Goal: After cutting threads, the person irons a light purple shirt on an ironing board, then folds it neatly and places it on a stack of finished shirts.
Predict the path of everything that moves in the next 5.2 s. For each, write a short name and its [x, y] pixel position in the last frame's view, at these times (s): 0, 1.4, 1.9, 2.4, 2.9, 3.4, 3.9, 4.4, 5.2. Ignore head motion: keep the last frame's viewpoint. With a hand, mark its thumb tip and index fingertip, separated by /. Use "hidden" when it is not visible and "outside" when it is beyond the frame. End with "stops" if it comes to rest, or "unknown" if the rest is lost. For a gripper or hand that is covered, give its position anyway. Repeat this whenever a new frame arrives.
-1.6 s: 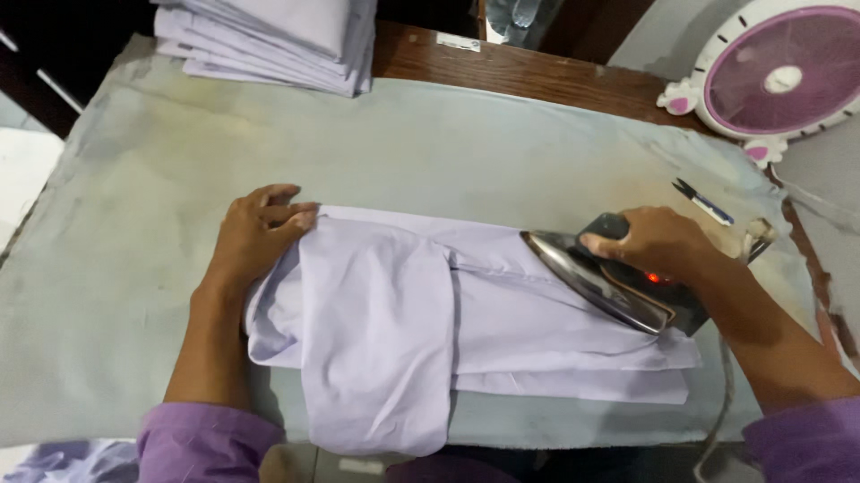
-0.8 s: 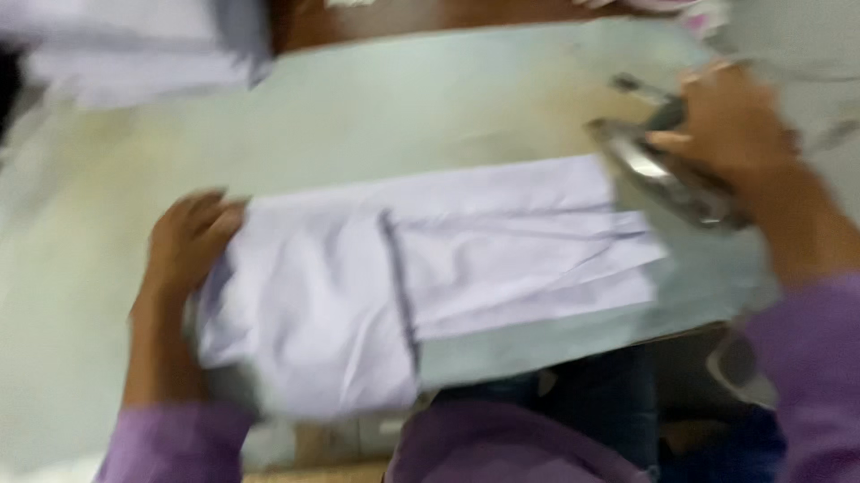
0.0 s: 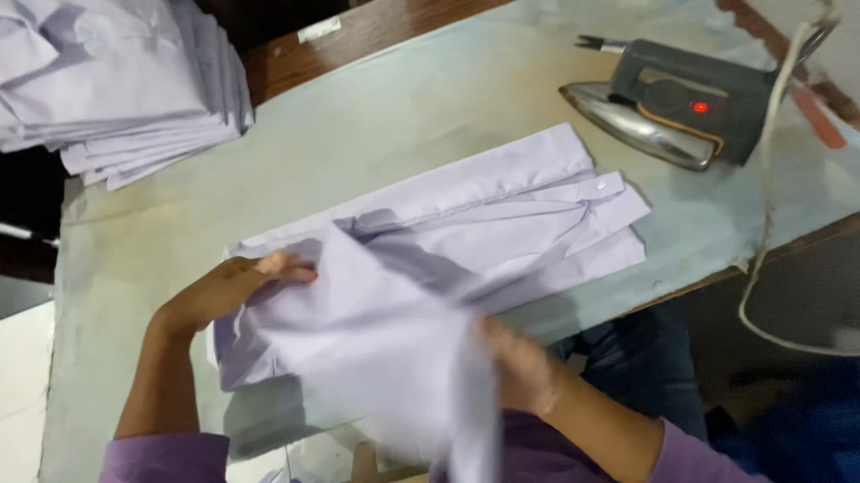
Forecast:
light purple shirt: [417, 282] [413, 238] [417, 258] [403, 260] [341, 286] [299, 280] [324, 298] [320, 281] [475, 228]
left hand: [286, 260]/[316, 281] [270, 258]/[267, 277] [384, 264]/[364, 226] [551, 216]/[509, 177] [355, 183]/[396, 139] [137, 324]/[150, 285] [261, 263]/[248, 241] [268, 248]/[262, 228] [441, 204]/[420, 180]
right hand: [494, 357]/[479, 350] [558, 87]/[576, 95] [493, 215]/[507, 174] [619, 245]/[642, 216] [424, 234]/[420, 182] [326, 272]/[314, 235] [344, 249]/[355, 211] [444, 309]/[391, 269] [500, 204]/[510, 162]

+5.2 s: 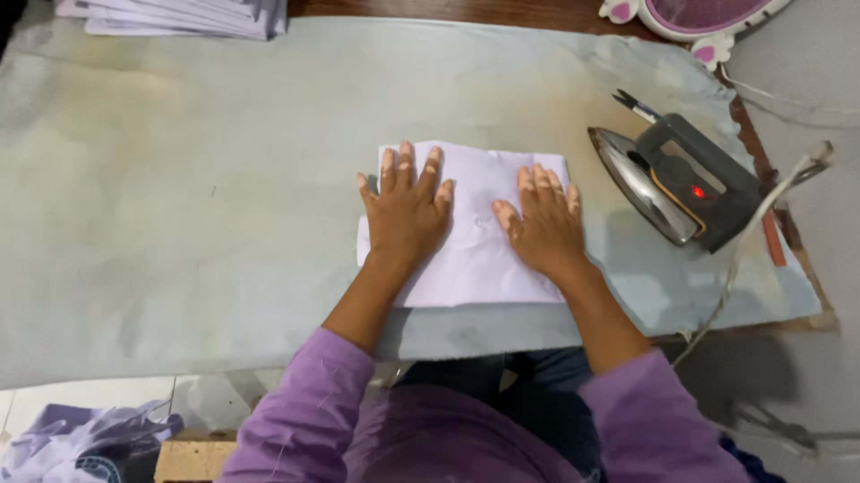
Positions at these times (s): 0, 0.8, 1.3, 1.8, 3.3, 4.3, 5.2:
dark grey electric iron: [675, 185] [582, 194] [450, 174] [460, 169] [476, 272] [406, 284] [556, 217]
left hand: [454, 194]/[438, 163] [402, 290]/[389, 253] [383, 282]/[380, 267] [474, 221]/[451, 171] [376, 185]/[388, 170] [370, 175]/[390, 171] [450, 224]/[436, 175]
right hand: [500, 214]/[522, 180] [546, 170]/[554, 156] [401, 164]/[437, 159] [419, 156]/[438, 137] [454, 277]/[498, 261] [403, 305]/[443, 266] [534, 195]/[576, 191]

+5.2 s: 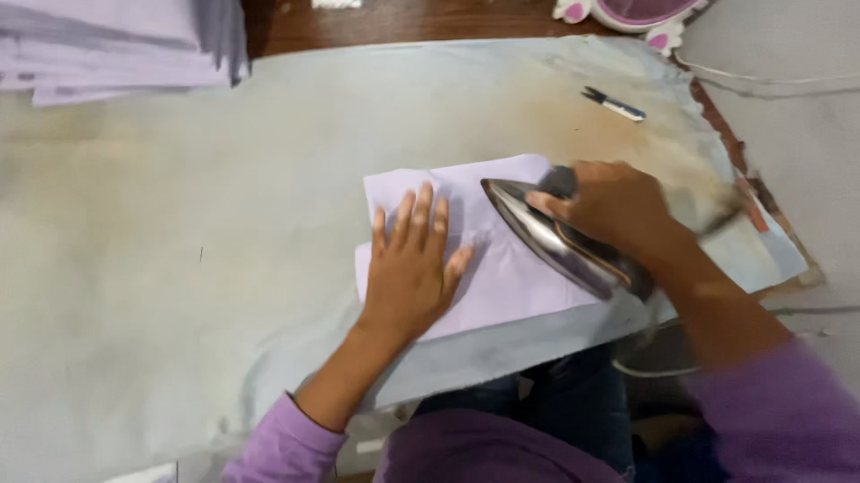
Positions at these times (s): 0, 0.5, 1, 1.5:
dark grey electric iron: [571, 235] [655, 176] [710, 185] [710, 185]
light purple shirt: [477, 252] [487, 252] [488, 240] [489, 189]
left hand: [464, 255]/[441, 208] [463, 281]/[446, 232] [460, 275]/[465, 279] [322, 148]/[388, 136]
right hand: [539, 213]/[578, 201] [602, 161]/[637, 122] [559, 222]/[545, 210] [588, 269]/[554, 250]

